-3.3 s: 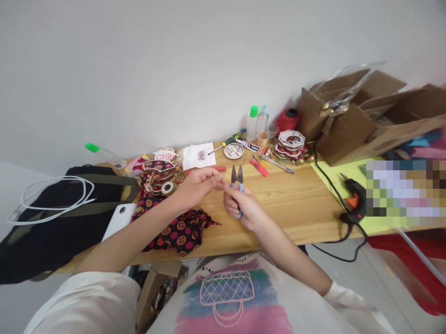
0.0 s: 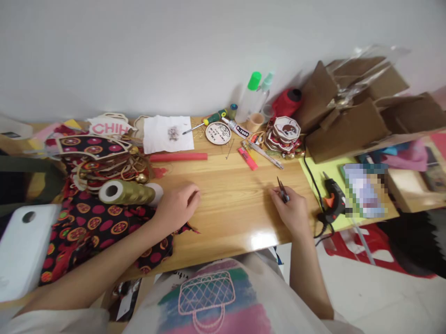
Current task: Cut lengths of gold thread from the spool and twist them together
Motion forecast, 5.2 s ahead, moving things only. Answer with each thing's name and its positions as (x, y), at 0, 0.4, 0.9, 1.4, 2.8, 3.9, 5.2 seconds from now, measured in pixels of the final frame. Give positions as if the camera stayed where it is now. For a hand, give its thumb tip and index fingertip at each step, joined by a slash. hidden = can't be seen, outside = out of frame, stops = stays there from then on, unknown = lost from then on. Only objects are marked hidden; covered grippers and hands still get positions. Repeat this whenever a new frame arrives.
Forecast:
blue-handled thread snips: (284, 192) (280, 189) (280, 189) (282, 187) (283, 187) (283, 186) (293, 185)
right hand: (271, 191)/(272, 193) (266, 189)/(269, 193) (267, 190)/(271, 194) (268, 191)/(271, 194) (267, 190)/(271, 194) (268, 190)/(273, 194) (275, 183)/(280, 187)

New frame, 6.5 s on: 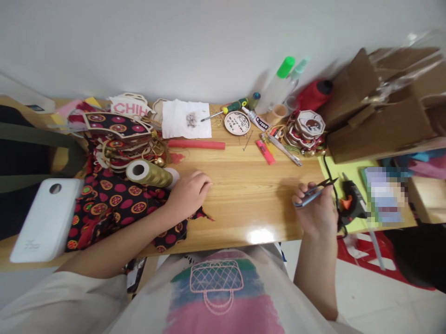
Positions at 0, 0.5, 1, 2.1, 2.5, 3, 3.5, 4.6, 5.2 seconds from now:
blue-handled thread snips: (314, 192) (318, 198) (318, 198) (236, 213) (235, 214) (231, 212) stops
gold thread strand: (251, 184) (250, 186) (250, 187) (218, 186) stops
right hand: (334, 177)/(313, 187) (342, 187)/(312, 193) (342, 184)/(313, 192) (231, 195)/(230, 215) (229, 197)/(228, 217) (224, 196)/(225, 217) (224, 193)/(226, 213) stops

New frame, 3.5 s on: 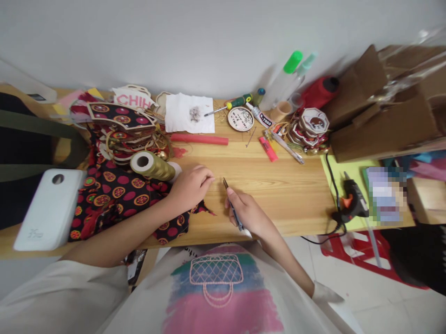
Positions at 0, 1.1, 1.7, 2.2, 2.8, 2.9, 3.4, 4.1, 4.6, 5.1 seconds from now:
blue-handled thread snips: (233, 206) (233, 205) (233, 206) (233, 205) (233, 205) (233, 205) (234, 208) (246, 193) (246, 195) (269, 196)
gold thread strand: (220, 180) (220, 180) (220, 180) (220, 181) (219, 176) (219, 176) (218, 178) (230, 190) (231, 192) (242, 192)
left hand: (211, 179)/(211, 183) (211, 179)/(211, 184) (210, 179)/(211, 184) (210, 179)/(211, 184) (211, 173)/(211, 178) (212, 173)/(211, 178) (212, 173)/(212, 178) (222, 188)/(221, 190) (224, 190)/(222, 192) (221, 192)/(222, 193)
right hand: (226, 188)/(227, 208) (226, 189)/(228, 207) (225, 189)/(229, 207) (224, 189)/(229, 208) (224, 189)/(229, 208) (224, 189)/(229, 208) (226, 193)/(229, 210) (236, 188)/(234, 190) (236, 191)/(235, 198) (260, 191)/(257, 197)

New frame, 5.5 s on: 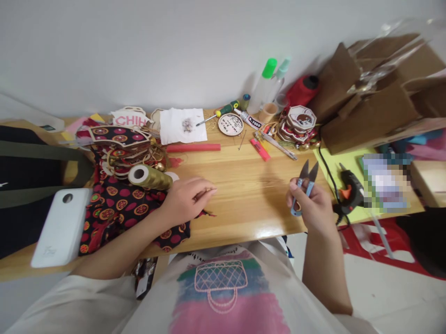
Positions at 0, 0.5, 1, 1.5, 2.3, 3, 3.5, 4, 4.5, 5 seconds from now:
blue-handled thread snips: (304, 186) (297, 185) (295, 183) (295, 183) (296, 183) (310, 182) (307, 182) (326, 195) (273, 212) (235, 209)
gold thread strand: (252, 186) (248, 185) (247, 185) (247, 185) (247, 185) (253, 184) (252, 184) (253, 191) (235, 197) (217, 190)
right hand: (290, 183)/(291, 189) (285, 183)/(290, 194) (284, 183)/(288, 193) (282, 184)/(288, 193) (283, 182)/(289, 193) (299, 176)/(301, 184) (293, 178)/(299, 186) (338, 179)/(324, 190) (270, 200)/(266, 215) (228, 196)/(229, 217)

